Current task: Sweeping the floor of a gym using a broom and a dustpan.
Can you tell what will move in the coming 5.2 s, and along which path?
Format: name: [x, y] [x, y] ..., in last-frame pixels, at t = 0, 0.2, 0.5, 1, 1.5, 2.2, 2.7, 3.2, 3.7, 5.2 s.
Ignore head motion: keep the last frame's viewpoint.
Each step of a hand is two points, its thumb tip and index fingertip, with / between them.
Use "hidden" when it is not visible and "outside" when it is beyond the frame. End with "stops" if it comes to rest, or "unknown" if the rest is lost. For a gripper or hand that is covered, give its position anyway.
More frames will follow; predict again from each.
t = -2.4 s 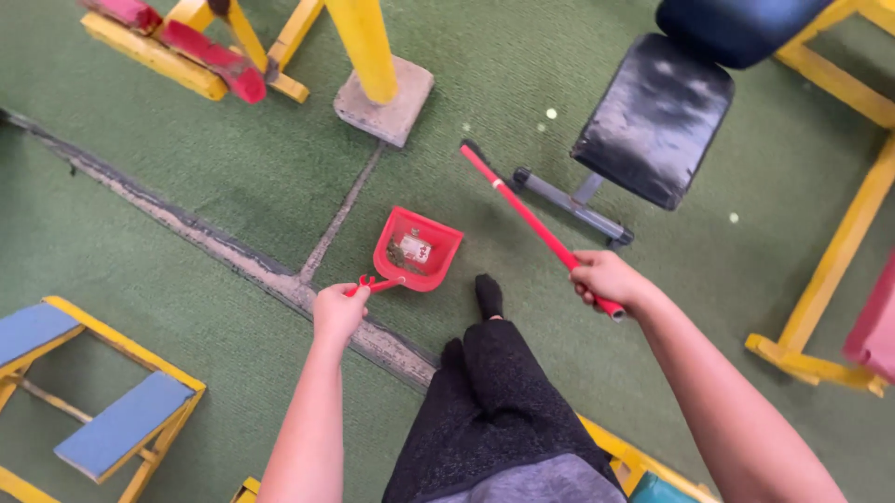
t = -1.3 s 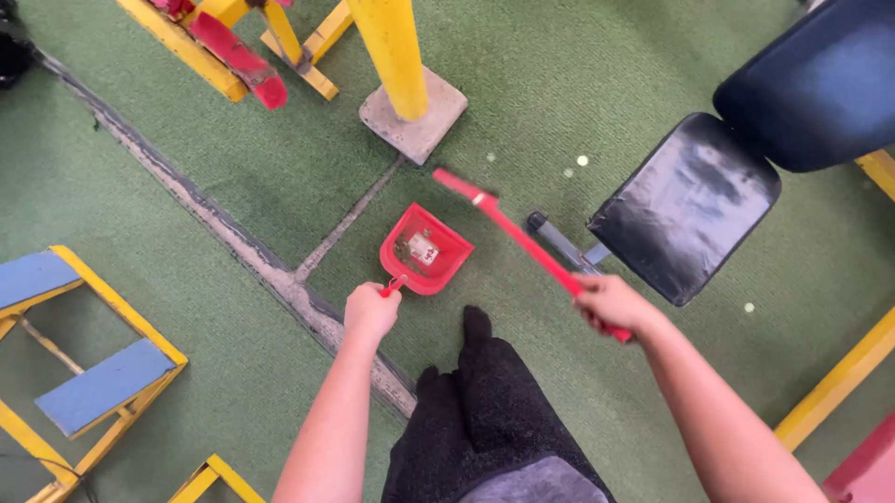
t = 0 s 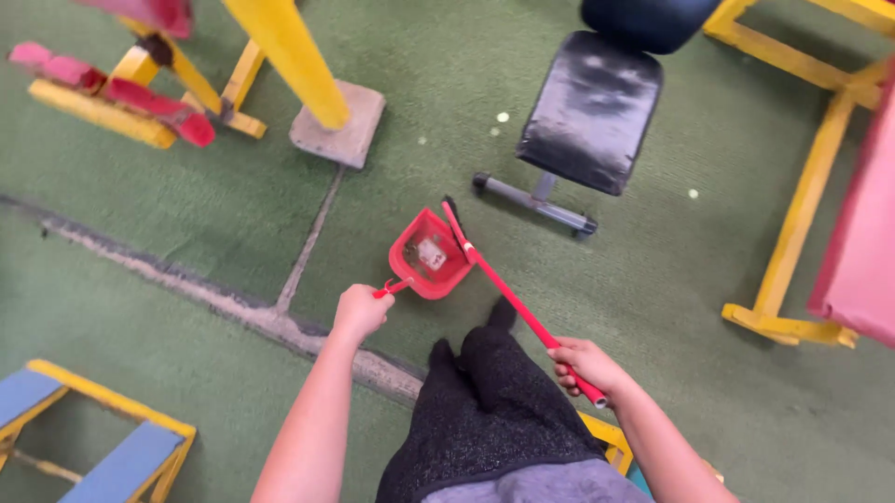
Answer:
red long-handled dustpan: [429, 256] [463, 266] [496, 252] [483, 250] [511, 270] [713, 298] [762, 292] [762, 292] [748, 283] [812, 232]
red broom with black bristles: [515, 302] [572, 315] [673, 326] [497, 296] [564, 338] [800, 356] [748, 349] [823, 337] [784, 352] [875, 292]
left hand: [387, 297]/[383, 308] [419, 290]/[409, 295] [469, 267]/[456, 262] [469, 271]/[456, 264] [475, 284]/[462, 287] [681, 301]/[662, 301] [743, 306]/[721, 301] [744, 307]/[721, 301] [712, 300]/[693, 313] [793, 248]/[782, 271]
right hand: [551, 352]/[542, 346] [605, 364]/[602, 363] [673, 346]/[676, 352] [485, 336]/[485, 338] [595, 388]/[577, 373] [804, 411]/[791, 402] [745, 395]/[732, 380] [812, 382]/[798, 375] [813, 410]/[791, 385] outside

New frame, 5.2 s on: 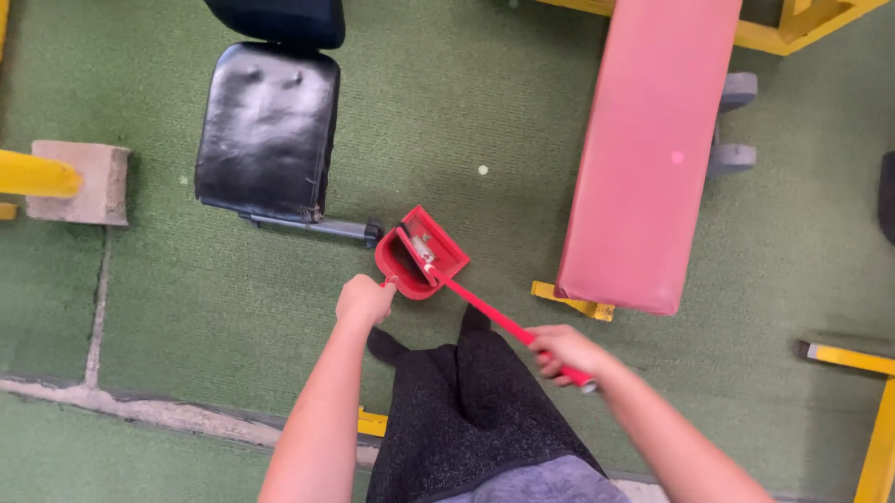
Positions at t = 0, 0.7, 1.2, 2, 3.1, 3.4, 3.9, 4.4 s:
red long-handled dustpan: [421, 253] [407, 254] [393, 282] [378, 294] [399, 334] [434, 343] [467, 310] [473, 308]
red broom with black bristles: [487, 310] [469, 291] [469, 200] [484, 251] [461, 371] [520, 321] [516, 332] [571, 251]
left hand: [395, 279]/[383, 307] [390, 276]/[387, 297] [373, 338]/[376, 366] [392, 316]/[402, 336] [395, 383]/[395, 404] [416, 381]/[410, 401] [457, 350]/[437, 361] [459, 352]/[442, 366]
right hand: [534, 348]/[516, 330] [495, 340]/[490, 334] [508, 235]/[500, 236] [546, 287]/[530, 263] [495, 413]/[499, 419] [556, 371]/[551, 350] [538, 385]/[529, 367] [593, 304]/[585, 299]

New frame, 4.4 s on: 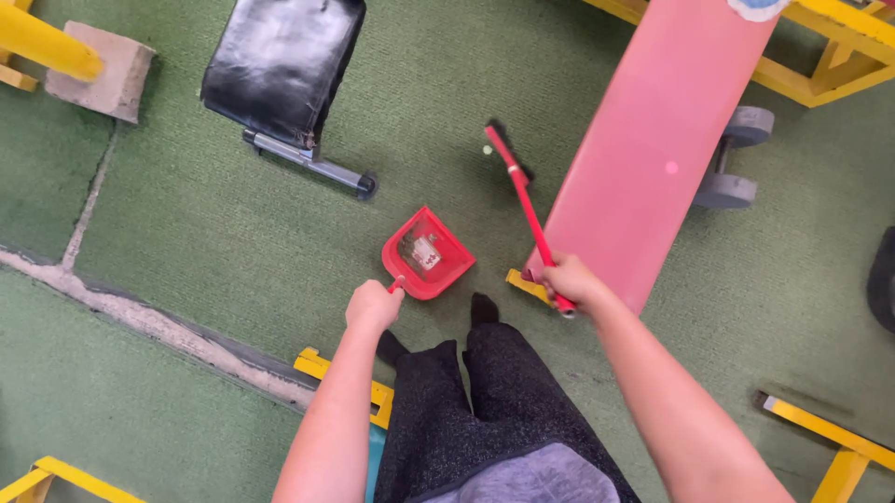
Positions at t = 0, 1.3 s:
red long-handled dustpan: [427, 254] [399, 311]
red broom with black bristles: [533, 219] [453, 387]
left hand: [403, 291]/[384, 303] [366, 317]/[342, 330]
right hand: [542, 275]/[536, 270] [475, 458]/[482, 419]

